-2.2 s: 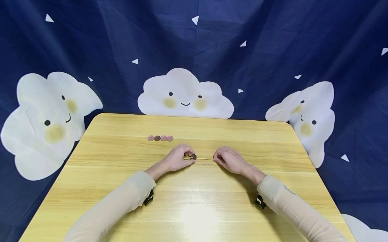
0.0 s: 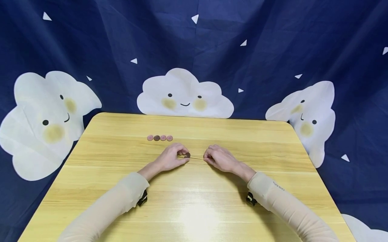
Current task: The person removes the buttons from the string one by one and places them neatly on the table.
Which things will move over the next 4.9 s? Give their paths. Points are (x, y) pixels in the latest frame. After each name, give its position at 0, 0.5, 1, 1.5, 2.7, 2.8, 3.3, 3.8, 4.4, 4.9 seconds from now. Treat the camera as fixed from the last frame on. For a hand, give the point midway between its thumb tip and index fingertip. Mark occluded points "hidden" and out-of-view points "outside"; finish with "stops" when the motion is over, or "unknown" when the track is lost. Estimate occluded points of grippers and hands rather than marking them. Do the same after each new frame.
dark brown button: (187, 155) (181, 153) (175, 152) (171, 151) (165, 148) (162, 147) (152, 143) (145, 140) (143, 137) (143, 137)
left hand: (188, 158) (181, 155) (175, 154) (170, 154) (164, 150) (162, 149) (151, 144) (144, 141) (141, 138) (142, 138)

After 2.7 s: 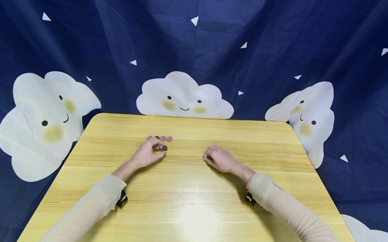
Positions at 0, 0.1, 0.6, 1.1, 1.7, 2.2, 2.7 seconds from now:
dark brown button: (164, 149) (162, 147) (151, 143) (145, 140) (143, 138) stops
left hand: (164, 151) (162, 150) (151, 145) (143, 142) (141, 138) stops

